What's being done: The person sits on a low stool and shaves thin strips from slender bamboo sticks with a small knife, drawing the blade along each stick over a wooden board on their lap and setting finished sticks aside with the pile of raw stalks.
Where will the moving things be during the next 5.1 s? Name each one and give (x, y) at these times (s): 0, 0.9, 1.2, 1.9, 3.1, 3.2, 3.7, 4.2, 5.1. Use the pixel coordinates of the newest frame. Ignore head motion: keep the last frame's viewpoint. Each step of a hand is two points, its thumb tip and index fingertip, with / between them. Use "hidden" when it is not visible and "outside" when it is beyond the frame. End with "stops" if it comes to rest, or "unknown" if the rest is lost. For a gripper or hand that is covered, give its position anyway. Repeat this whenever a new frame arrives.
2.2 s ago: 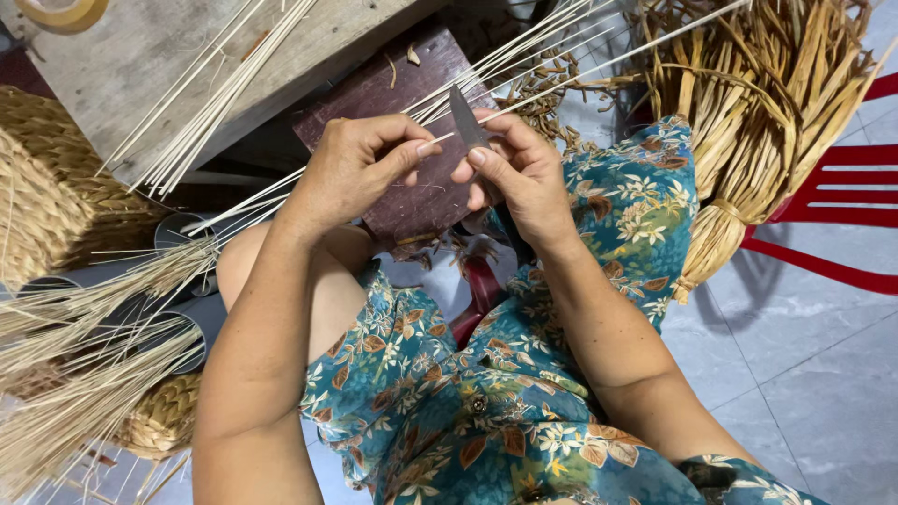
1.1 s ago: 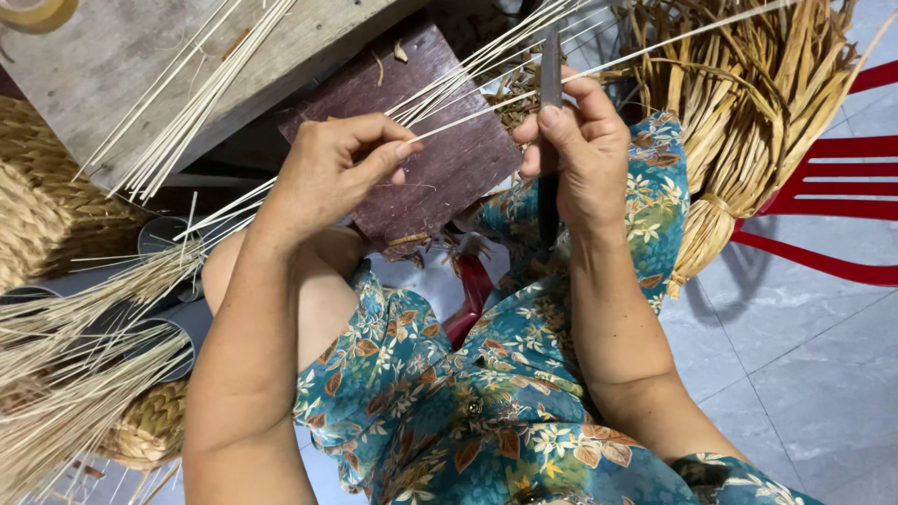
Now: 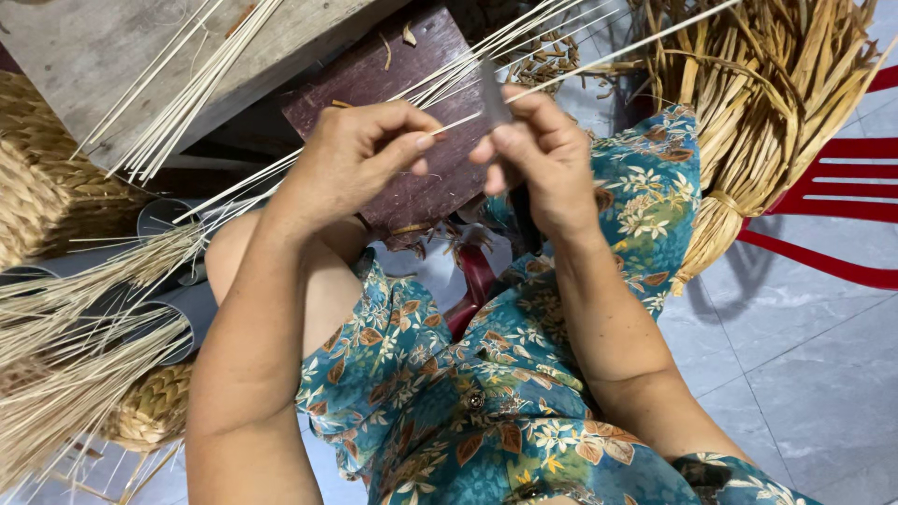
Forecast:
small knife with black handle: (511, 157) (549, 135) (542, 131) (589, 120) (577, 121) (583, 120) (536, 141) (538, 137) (466, 171)
thin pale bamboo stick: (460, 122) (442, 127) (450, 123) (460, 123) (458, 124) (459, 122) (453, 118) (449, 128) (460, 130)
left hand: (432, 137)/(442, 132) (430, 132)/(435, 133) (422, 139)/(426, 136) (421, 140)/(423, 140) (431, 134)/(434, 136) (432, 132)/(434, 135) (427, 127)/(429, 129) (438, 132)/(440, 131) (434, 138)/(436, 137)
right hand: (500, 127)/(495, 90) (544, 111)/(547, 72) (538, 105)/(539, 73) (593, 85)/(597, 60) (579, 91)/(587, 63) (586, 87)/(592, 59) (526, 116)/(530, 79) (535, 112)/(537, 79) (456, 157)/(451, 112)

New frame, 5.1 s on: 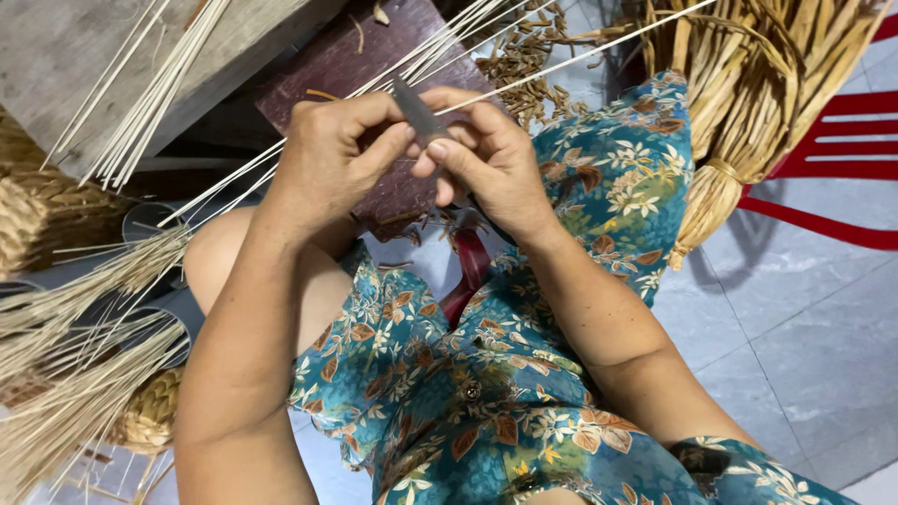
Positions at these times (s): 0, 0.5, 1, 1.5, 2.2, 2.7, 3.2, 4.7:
small knife with black handle: (448, 157) (502, 127) (474, 143) (558, 100) (586, 95) (514, 113) (552, 103) (531, 111)
thin pale bamboo stick: (438, 114) (413, 123) (412, 120) (412, 112) (420, 95) (412, 120) (418, 96) (465, 90)
left hand: (411, 125)/(413, 123) (405, 125)/(413, 125) (401, 124)/(407, 124) (383, 124)/(386, 125) (366, 135)/(353, 104) (412, 123)/(417, 114) (378, 115)/(376, 108) (448, 105)/(454, 109)
right hand: (436, 143)/(428, 95) (493, 102)/(489, 69) (464, 126)/(459, 88) (559, 68)/(570, 25) (594, 47)/(602, 19) (508, 91)/(506, 50) (554, 73)/(566, 36) (528, 78)/(534, 44)

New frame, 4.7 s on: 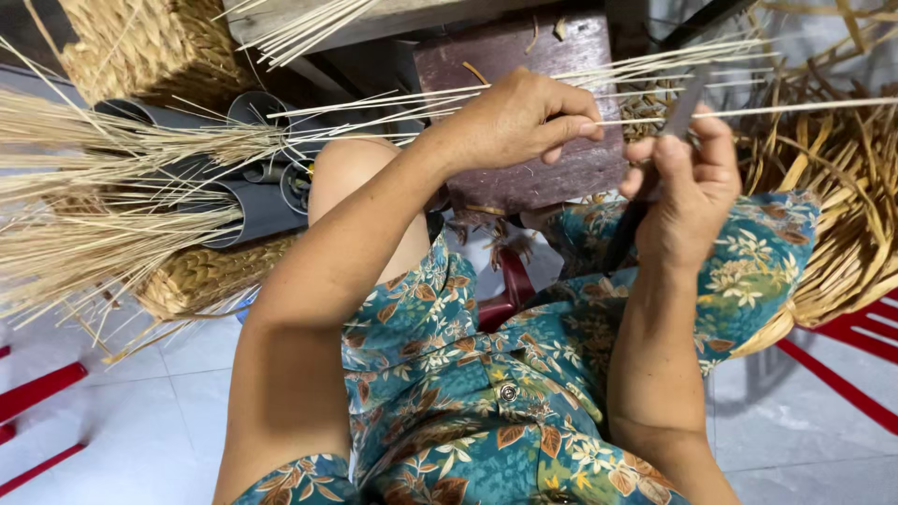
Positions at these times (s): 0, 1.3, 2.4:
small knife with black handle: (655, 168) (655, 165) (747, 184)
thin pale bamboo stick: (610, 123) (550, 115) (563, 103)
left hand: (595, 128)/(595, 135) (506, 120)/(512, 117) (479, 105)/(486, 102)
right hand: (670, 139)/(688, 113) (666, 137)/(685, 100) (791, 148)/(812, 128)

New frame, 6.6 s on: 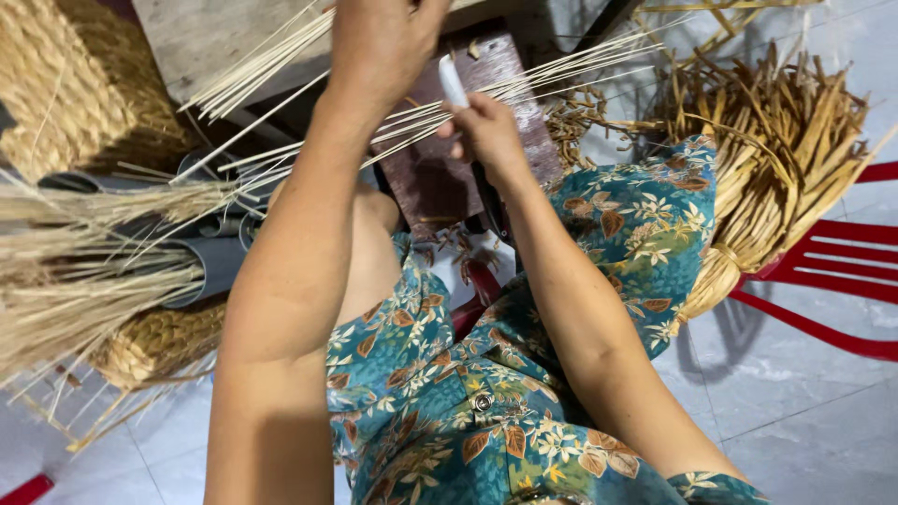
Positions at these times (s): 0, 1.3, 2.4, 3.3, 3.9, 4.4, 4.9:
small knife with black handle: (476, 147) (652, 142) (552, 159) (614, 151) (660, 151) (687, 157) (672, 151)
thin pale bamboo stick: (320, 77) (522, 97) (500, 119) (504, 117) (485, 115) (458, 113) (438, 86)
left hand: outside (451, 98)/(457, 95) (466, 119)/(471, 125) (468, 119)/(474, 123) (441, 113)/(450, 119) (407, 110)/(415, 116) (416, 90)/(426, 97)
right hand: (447, 103)/(438, 100) (666, 118)/(669, 90) (548, 138)/(548, 100) (620, 130)/(623, 99) (671, 131)/(677, 97) (709, 136)/(724, 109) (678, 134)/(700, 92)

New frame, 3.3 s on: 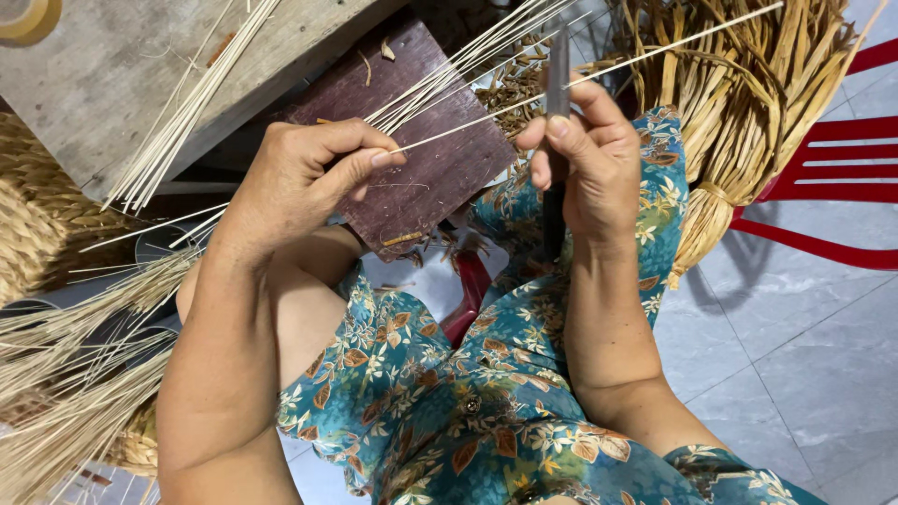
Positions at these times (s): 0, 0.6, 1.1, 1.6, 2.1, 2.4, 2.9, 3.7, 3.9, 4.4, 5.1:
small knife with black handle: (557, 140) (608, 126) (642, 120) (624, 117) (612, 120) (483, 163) (553, 149) (581, 127) (553, 144) (511, 160) (500, 163)
thin pale bamboo stick: (428, 139) (407, 141) (381, 144) (351, 122) (457, 108) (440, 124) (436, 121) (450, 120) (434, 126) (464, 119) (464, 131)
left hand: (387, 156)/(396, 156) (357, 157)/(370, 158) (324, 159)/(336, 161) (328, 135)/(342, 137) (380, 136)/(390, 140) (409, 138)/(415, 140) (421, 131)/(429, 132) (412, 138)/(420, 140) (426, 133)/(435, 133) (432, 137)/(436, 139) (450, 140)/(456, 146)
right hand: (558, 118)/(554, 80) (614, 104)/(614, 61) (660, 93)/(671, 57) (625, 99)/(641, 42) (615, 83)/(620, 50) (477, 151)/(470, 111) (547, 120)/(558, 62) (585, 92)/(592, 57) (549, 115)/(560, 59) (501, 137)/(501, 91) (498, 143)/(492, 102)

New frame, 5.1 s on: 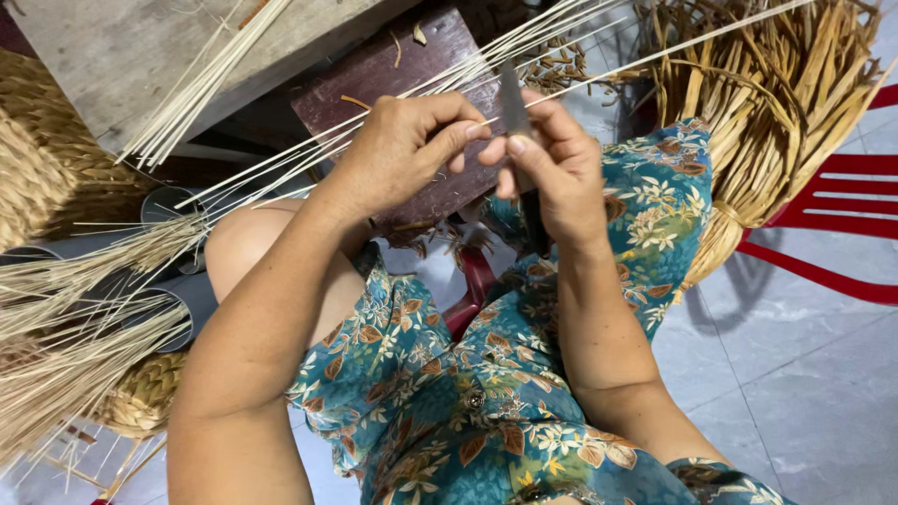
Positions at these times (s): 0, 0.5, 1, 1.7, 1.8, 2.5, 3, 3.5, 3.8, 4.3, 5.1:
small knife with black handle: (522, 157) (526, 157) (538, 153) (516, 160) (508, 164) (499, 166) (520, 160) (493, 171) (509, 165) (532, 164) (516, 161)
right hand: (523, 137)/(521, 95) (520, 137)/(518, 97) (532, 129)/(530, 87) (508, 141)/(506, 100) (501, 141)/(496, 106) (492, 151)/(489, 99) (515, 137)/(511, 96) (489, 159)/(486, 101) (499, 152)/(492, 108) (526, 140)/(529, 88) (506, 147)/(504, 101)

